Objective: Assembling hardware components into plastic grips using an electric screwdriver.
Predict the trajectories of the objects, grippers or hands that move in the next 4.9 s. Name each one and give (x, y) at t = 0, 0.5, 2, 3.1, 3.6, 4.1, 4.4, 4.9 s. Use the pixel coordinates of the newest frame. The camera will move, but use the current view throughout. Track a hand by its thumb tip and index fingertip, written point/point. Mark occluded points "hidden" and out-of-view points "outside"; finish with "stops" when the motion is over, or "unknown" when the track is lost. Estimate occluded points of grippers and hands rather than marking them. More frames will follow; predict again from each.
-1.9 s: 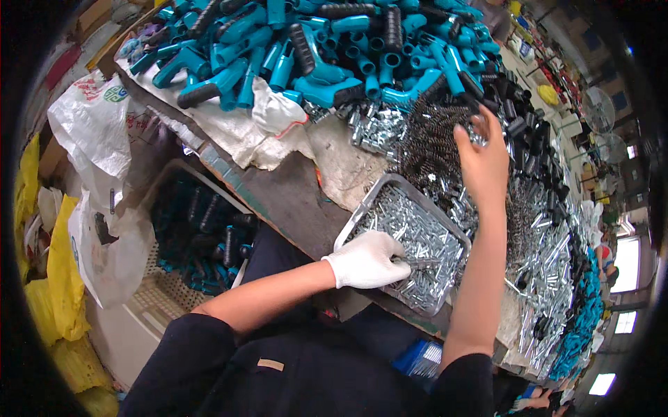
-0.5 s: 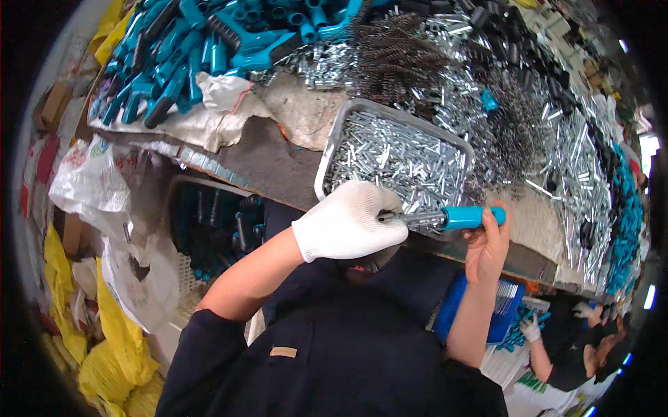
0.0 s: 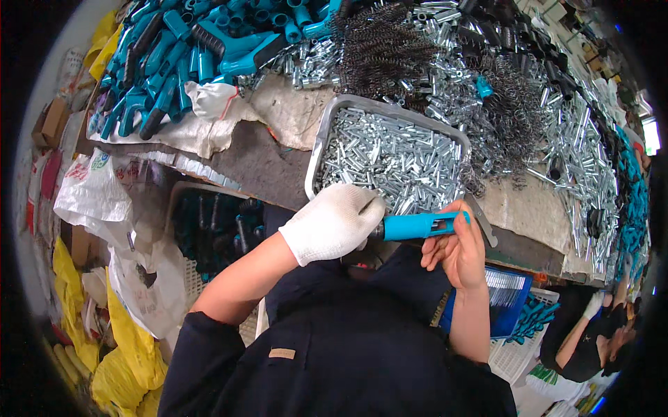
slotted metal inner assembly: (378, 229) hidden hidden (431, 243) (426, 241) (429, 249) (420, 244) (435, 247)
teal slotted plastic tube: (423, 225) (396, 214) (440, 162) (441, 176) (436, 177) (440, 182) stops
left hand: (377, 207)/(375, 220) (385, 232)/(395, 217) (416, 188)/(413, 178) (382, 164)/(381, 160) (420, 183)/(411, 175) (428, 193)/(417, 183) (431, 181)/(423, 177) (384, 167)/(382, 164)
right hand: (462, 213)/(444, 216) (422, 199)/(408, 200) (459, 168)/(434, 146) (454, 176)/(434, 159) (450, 180)/(439, 165) (451, 187)/(438, 166) (454, 181)/(434, 168) (456, 176)/(435, 160)

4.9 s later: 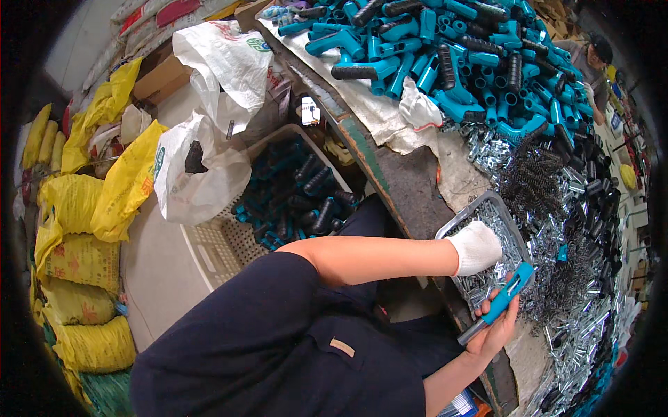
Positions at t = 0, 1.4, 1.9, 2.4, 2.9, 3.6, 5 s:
slotted metal inner assembly: (470, 334) (462, 343) (465, 338) (468, 333) (469, 333) (462, 352) (461, 330)
teal slotted plastic tube: (507, 293) (521, 300) (534, 306) (496, 298) (501, 298) (494, 316) (487, 303)
black plastic sleeve: hidden hidden hidden (596, 189) (577, 242) (512, 293) (508, 282)
left hand: (480, 258)/(479, 254) (520, 295)/(504, 291) (507, 328)/(481, 330) (584, 211)/(579, 198) (586, 237)/(581, 226) (534, 280)/(523, 275) (558, 148)/(560, 142)
right hand: (519, 296)/(512, 278) (528, 308)/(520, 275) (538, 321)/(532, 301) (503, 305)/(490, 295) (507, 305)/(490, 291) (517, 306)/(494, 297) (513, 292)/(498, 275)

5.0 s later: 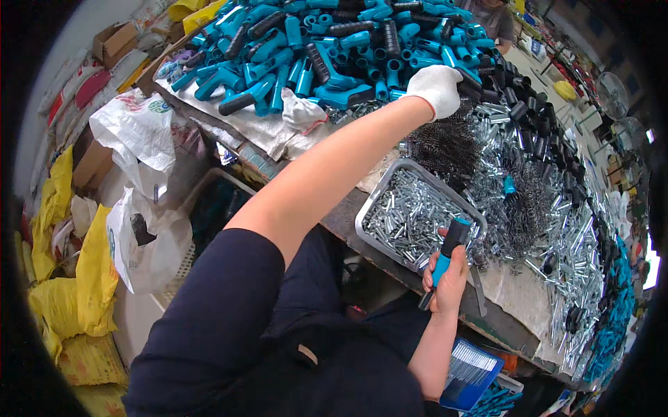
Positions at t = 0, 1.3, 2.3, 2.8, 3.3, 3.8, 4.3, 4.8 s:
slotted metal inner assembly: (427, 300) (422, 295) hidden hidden hidden (409, 364) (391, 383) hidden
teal slotted plastic tube: (443, 265) (447, 270) (433, 274) (445, 289) (416, 348) (432, 331) (401, 350) (420, 338)
black plastic sleeve: (455, 237) (466, 247) (443, 242) (448, 268) (428, 327) (450, 304) (412, 317) (427, 310)
teal and black pistol grip: hidden hidden (476, 149) (468, 210) (468, 276) (455, 247) (432, 257) (439, 249)
left hand: (455, 89)/(457, 83) (504, 194)/(507, 197) (476, 159)/(470, 136) (465, 225)/(453, 206) (479, 243)/(500, 281) (450, 257)/(423, 229) (441, 275)/(438, 245) (441, 209)/(455, 202)
right hand: (464, 245)/(444, 234) (475, 257)/(453, 240) (451, 250)/(433, 241) (442, 280)/(459, 265) (452, 326)/(405, 323) (462, 317)/(433, 294) (429, 326)/(388, 312) (421, 319)/(398, 309)

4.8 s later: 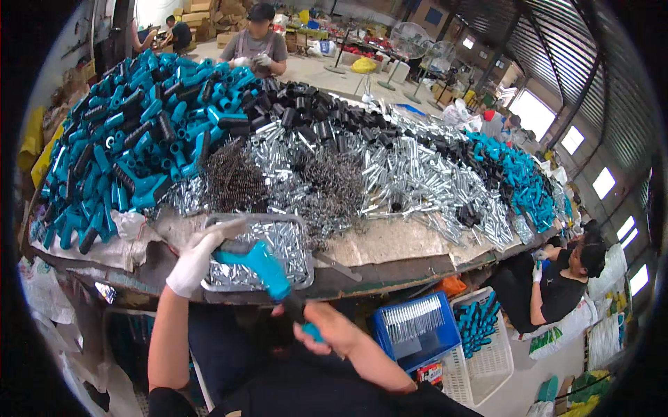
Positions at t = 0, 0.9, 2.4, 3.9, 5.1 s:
slotted metal inner assembly: hidden hidden (311, 277) (290, 281) hidden
teal slotted plastic tube: (311, 332) (324, 303) (339, 278) (335, 279) (324, 293)
black plastic sleeve: (295, 309) (310, 281) (366, 280) (357, 280) (348, 267)
teal and black pistol grip: (256, 261) (264, 240) (394, 285) (382, 286) (378, 242)
short metal end cap: hidden hidden hidden (261, 281) (289, 324)
left hand: (225, 232)/(243, 221) (242, 219)/(260, 225) (201, 207)/(201, 208) (262, 287)/(266, 271) (293, 335)/(294, 336)
right hand: (294, 318)/(276, 323) (302, 284)/(289, 299) (344, 263)/(317, 260) (316, 276)/(310, 270) (295, 313)/(299, 306)

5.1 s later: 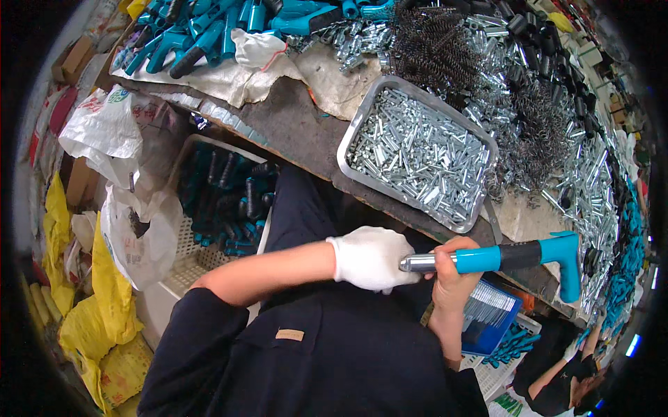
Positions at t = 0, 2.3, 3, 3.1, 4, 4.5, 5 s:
teal and black pistol grip: (564, 259) hidden (384, 263) (322, 238) hidden hidden (244, 193)
slotted metal inner piece: hidden hidden hidden hidden hidden (541, 195) (477, 209)
left hand: (410, 280)/(406, 275) (400, 247)/(397, 236) (378, 281)/(356, 265) (341, 263)/(322, 243) (239, 244)/(250, 227) (338, 227)/(350, 217) (453, 220)/(478, 191)
right hand: (431, 258)/(439, 251) (371, 219)/(379, 220) (376, 231)/(369, 227) (382, 215)/(369, 215) (413, 275)/(397, 268) (546, 208)/(552, 197) (470, 226)/(488, 195)

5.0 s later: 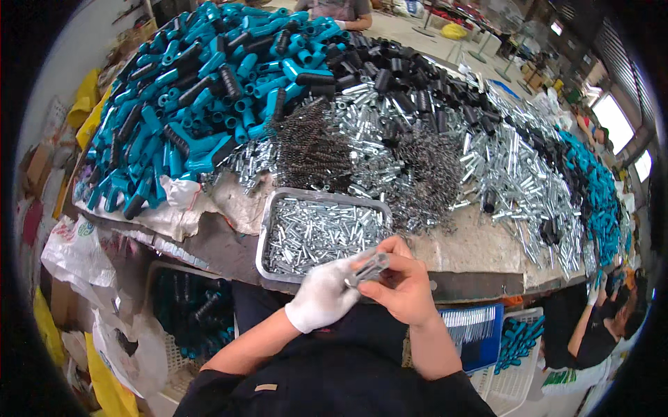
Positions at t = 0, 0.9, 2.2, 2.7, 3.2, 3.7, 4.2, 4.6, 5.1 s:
slotted metal inner piece: (367, 270) (258, 219) (300, 282) (300, 279) (255, 233) (263, 233) (305, 275) (328, 297) (286, 257)
small metal rod: hidden hidden hidden hidden (388, 108) (372, 176) (349, 263) hidden hidden
left hand: (357, 284)/(370, 254) (257, 229)/(258, 221) (310, 298)/(299, 257) (305, 295)/(300, 252) (259, 241)/(256, 238) (257, 242)/(260, 240) (291, 290)/(295, 284) (316, 322)/(310, 303) (290, 276)/(283, 260)
right hand: (361, 287)/(362, 259) (374, 106)/(379, 88) (322, 273)/(328, 276) (317, 272)/(319, 264) (389, 117)/(396, 110) (394, 108)/(401, 112) (354, 269)/(354, 255) (354, 296)/(355, 282) (363, 339)/(357, 329)

